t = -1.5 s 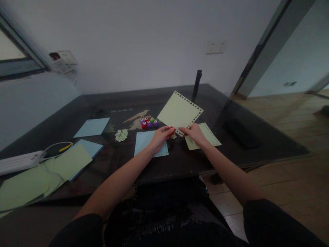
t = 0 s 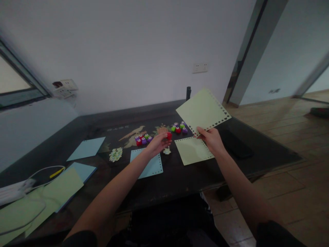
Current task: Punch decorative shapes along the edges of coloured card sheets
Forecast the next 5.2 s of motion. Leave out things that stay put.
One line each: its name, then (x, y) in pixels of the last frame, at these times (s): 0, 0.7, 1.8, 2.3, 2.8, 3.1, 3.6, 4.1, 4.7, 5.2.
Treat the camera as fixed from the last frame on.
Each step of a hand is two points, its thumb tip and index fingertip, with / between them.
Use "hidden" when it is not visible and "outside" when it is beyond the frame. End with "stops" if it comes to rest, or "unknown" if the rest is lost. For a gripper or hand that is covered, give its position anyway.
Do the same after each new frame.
light green card sheet with punched edges: (203, 112) (205, 116) (202, 116) (200, 118) (186, 130) (184, 132) (181, 132) (185, 133) (193, 149) (192, 150)
red craft punch: (169, 136) (168, 135) (168, 129) stops
left hand: (168, 135)/(170, 134) (168, 132)/(170, 134) (170, 130)/(169, 130) (171, 125)/(170, 124) (169, 129)/(170, 134) (167, 135)/(168, 136) (167, 140)/(166, 141) (173, 142)/(168, 139) (184, 156)/(183, 154) (182, 158)/(184, 156)
right hand: (196, 128)/(197, 128) (199, 132)/(199, 133) (197, 133)/(197, 134) (195, 135)/(196, 136) (189, 144)/(189, 144) (189, 145)/(189, 145) (193, 137)/(194, 137) (199, 135)/(200, 131) (207, 147)/(205, 142) (206, 148)/(204, 146)

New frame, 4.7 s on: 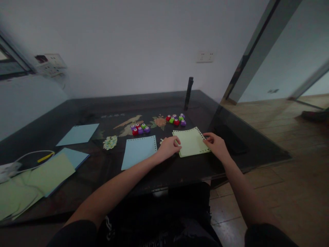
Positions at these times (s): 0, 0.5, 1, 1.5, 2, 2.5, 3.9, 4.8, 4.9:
light green card sheet with punched edges: (191, 142) (190, 142) (189, 143) (182, 144) stops
light blue card sheet with punched edges: (140, 151) (140, 151) (140, 151) (140, 151) (140, 151) (140, 151) (138, 150) (144, 138) (144, 138)
green craft punch: (144, 127) (144, 127) (144, 127) (144, 127) (144, 127) (144, 127) (141, 125) (172, 130) (171, 132)
left hand: (181, 148)/(180, 146) (179, 150)/(181, 148) (179, 149)/(181, 148) (163, 141)/(165, 140) (129, 137)/(131, 136) (137, 148)/(136, 138) (132, 140)/(132, 141) (134, 133)/(133, 132) (133, 133)/(133, 132)
right hand: (204, 141)/(203, 136) (203, 142)/(202, 140) (203, 142)/(201, 141) (201, 137)/(199, 136) (158, 131)/(156, 132) (144, 132)/(146, 125) (137, 127)/(136, 125) (167, 133)/(167, 131) (166, 135)/(166, 133)

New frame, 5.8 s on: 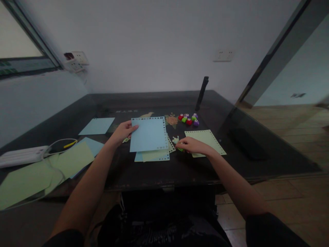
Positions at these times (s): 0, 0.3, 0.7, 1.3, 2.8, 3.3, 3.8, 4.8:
light blue card sheet with punched edges: (149, 134) (151, 135) (158, 134) (161, 132) (161, 121) (163, 122) (165, 125) (164, 125)
green craft punch: (181, 149) (179, 153) hidden hidden (180, 129) stops
left hand: (140, 127)/(140, 126) (141, 128)/(142, 127) (147, 127)/(146, 127) (155, 141)/(153, 138) (164, 136)/(163, 137) (166, 138)/(163, 143) (166, 139)/(162, 150) (166, 140)/(161, 150)
right hand: (176, 146)/(178, 151) (175, 151)/(174, 155) (175, 138)/(177, 141) (177, 136)/(179, 139) (180, 130)/(181, 127) (179, 133)/(181, 129) stops

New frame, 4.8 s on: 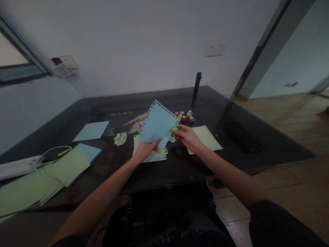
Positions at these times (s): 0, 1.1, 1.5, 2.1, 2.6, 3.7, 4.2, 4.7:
left hand: (161, 139)/(156, 150) (161, 139)/(157, 150) (161, 139)/(156, 150) (161, 140)/(156, 151) (161, 139)/(155, 151) (163, 141)/(158, 154) (164, 142)/(159, 154) (164, 142)/(162, 155)

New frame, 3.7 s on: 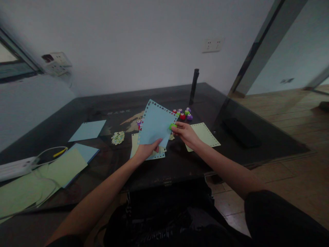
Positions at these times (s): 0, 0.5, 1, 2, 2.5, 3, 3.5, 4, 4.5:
light blue card sheet with punched edges: (156, 125) (157, 124) (157, 124) (150, 121) (149, 121) (148, 117) (157, 119) (156, 119) (163, 122)
green craft punch: (172, 127) (174, 126) (174, 126) (179, 125) (176, 126) (184, 110) (179, 116) stops
left hand: (161, 139)/(156, 152) (162, 140)/(158, 152) (162, 139)/(160, 153) (157, 135)/(157, 148) (157, 136)/(154, 147) (153, 134)/(149, 141) (153, 134)/(152, 134) (151, 132)/(150, 134) (154, 133)/(154, 134)
right hand: (171, 128)/(171, 126) (172, 127)/(172, 125) (172, 127)/(172, 125) (180, 117)/(174, 127) (177, 121)/(172, 124) (181, 113)/(181, 109) (179, 120)/(178, 118) (180, 113)/(180, 112) (176, 118)/(177, 116)

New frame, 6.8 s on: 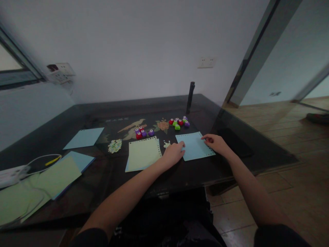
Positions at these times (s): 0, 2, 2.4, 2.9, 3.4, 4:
light blue card sheet with punched edges: (195, 146) (188, 146) stops
light green card sheet with punched edges: (144, 154) (138, 147) (142, 143) (149, 139) (155, 138) (172, 124)
right hand: (205, 142)/(202, 140) (154, 135)/(156, 132) (159, 142)/(159, 141) (165, 141)/(164, 140) (168, 143)/(168, 143) (179, 134)/(179, 135)

